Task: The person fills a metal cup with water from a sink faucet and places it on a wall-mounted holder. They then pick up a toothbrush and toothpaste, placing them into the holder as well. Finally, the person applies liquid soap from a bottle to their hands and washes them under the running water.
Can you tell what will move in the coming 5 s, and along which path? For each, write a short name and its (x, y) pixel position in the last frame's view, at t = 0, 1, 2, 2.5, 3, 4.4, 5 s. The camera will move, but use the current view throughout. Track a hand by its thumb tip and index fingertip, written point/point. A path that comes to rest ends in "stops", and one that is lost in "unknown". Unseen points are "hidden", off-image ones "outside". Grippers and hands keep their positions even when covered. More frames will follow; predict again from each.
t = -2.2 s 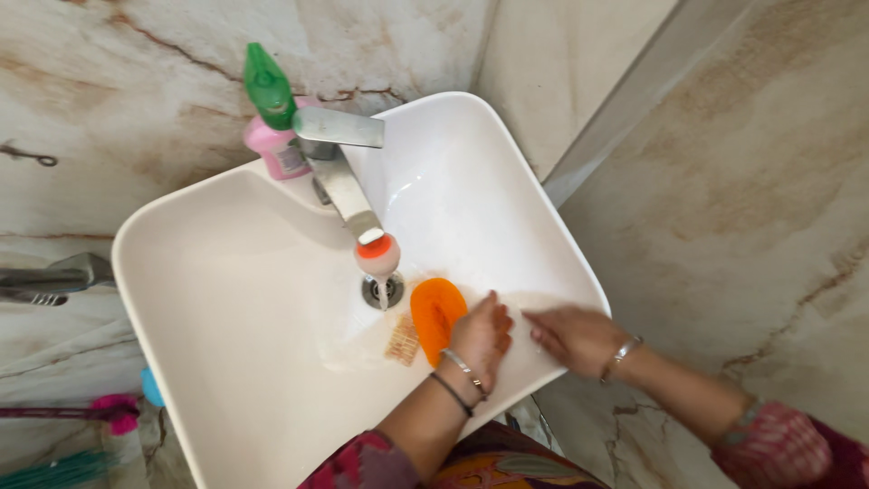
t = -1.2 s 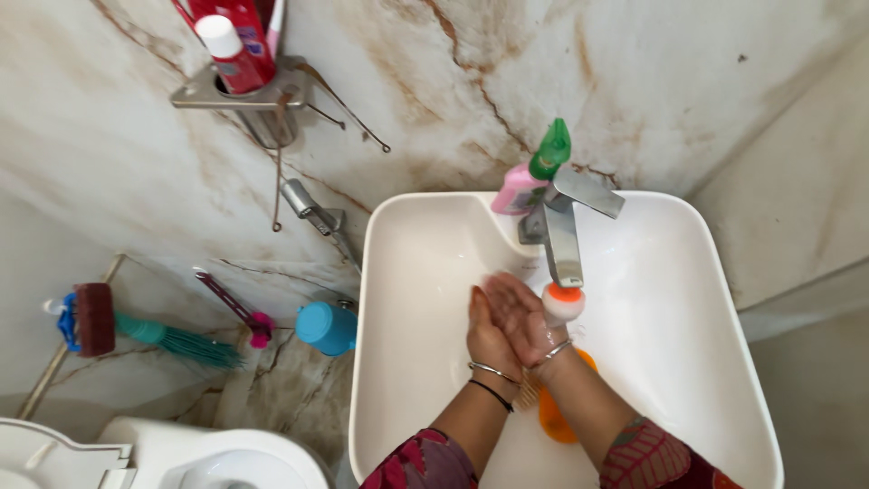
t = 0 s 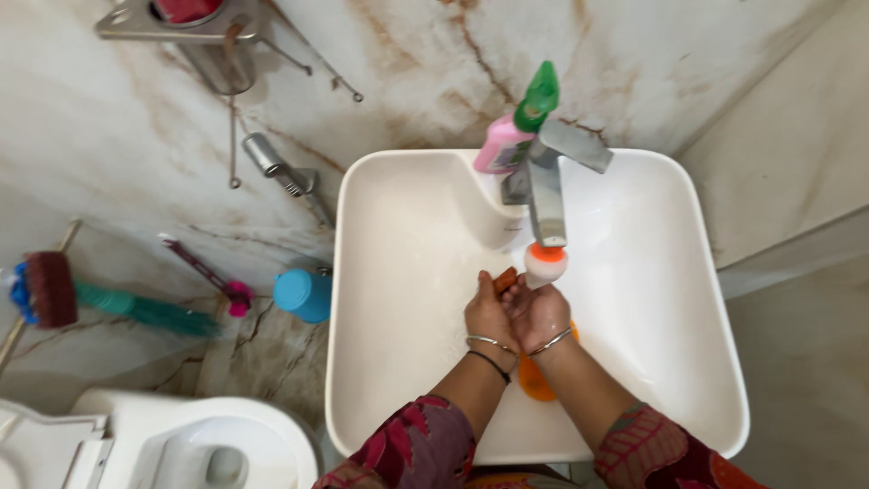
orange oval scrub sponge: (540, 372) (540, 372) (540, 372) (540, 372) (540, 372) (536, 346) (473, 365)
small beige scrubbing pad: (505, 353) (505, 353) (523, 319) (522, 317) (559, 196) hidden hidden
left hand: (482, 273)/(512, 272) (657, 225)/(640, 151) (514, 330)/(504, 317) (526, 315)/(521, 303) (531, 322)/(520, 308) (518, 361)/(523, 345) (469, 382)/(434, 334)
right hand: (534, 275)/(522, 282) (507, 291)/(498, 288) (528, 341)/(535, 324) (541, 321)/(544, 306) (567, 189)/(572, 204) (531, 377)/(540, 353) (478, 364)/(486, 349)

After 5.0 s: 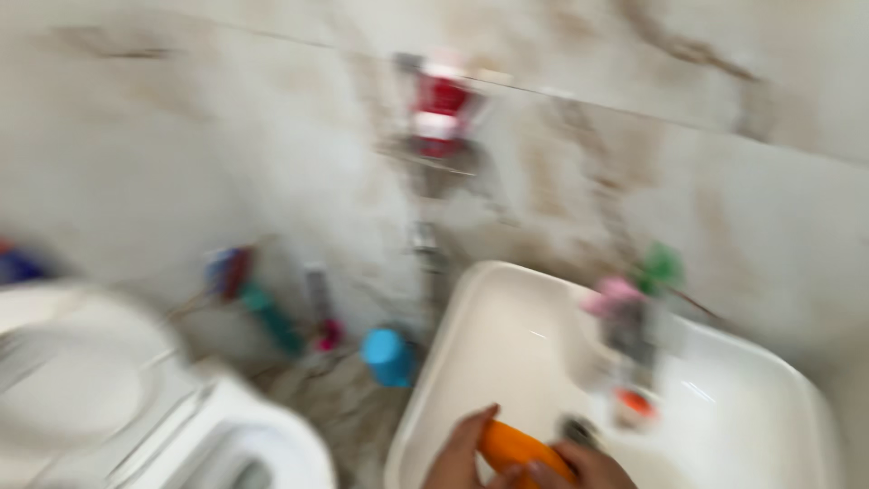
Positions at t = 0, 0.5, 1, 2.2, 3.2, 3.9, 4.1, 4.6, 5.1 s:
orange oval scrub sponge: (524, 454) (282, 477) outside hidden hidden hidden hidden hidden hidden
left hand: (515, 469)/(497, 411) (285, 464)/(259, 432) outside outside/(497, 439) (601, 398)/(602, 407) (566, 377)/(590, 385) (564, 377)/(589, 383) (662, 293)/(665, 293) (731, 391)/(721, 326)
right hand: (529, 455)/(538, 446) (337, 441)/(348, 421) outside (477, 473)/(487, 462) (725, 356)/(737, 357) (615, 397)/(600, 390) (608, 399)/(593, 389) (661, 286)/(646, 274) (645, 342)/(635, 341)

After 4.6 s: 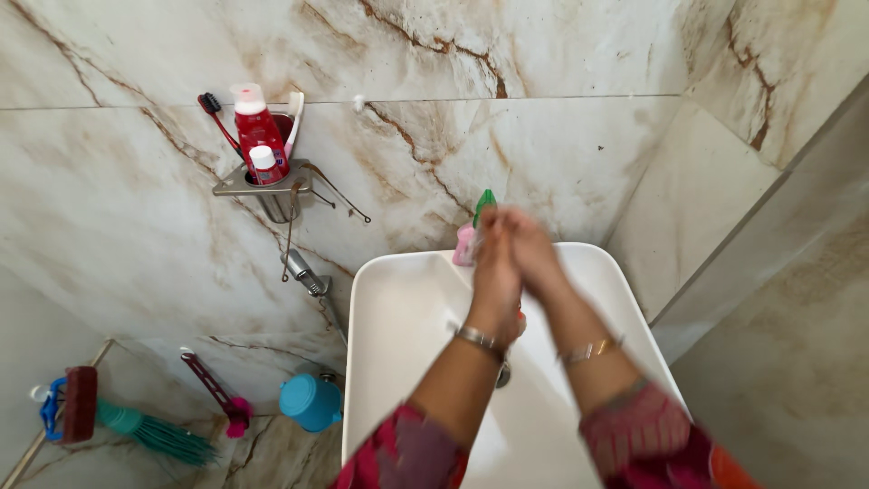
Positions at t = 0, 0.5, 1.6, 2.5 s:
left hand: (495, 234)/(501, 235) (564, 284)/(543, 243) (481, 365)/(470, 371) (491, 428)/(483, 395)
right hand: (499, 232)/(488, 228) (514, 282)/(509, 286) (583, 357)/(585, 352) (537, 393)/(541, 369)

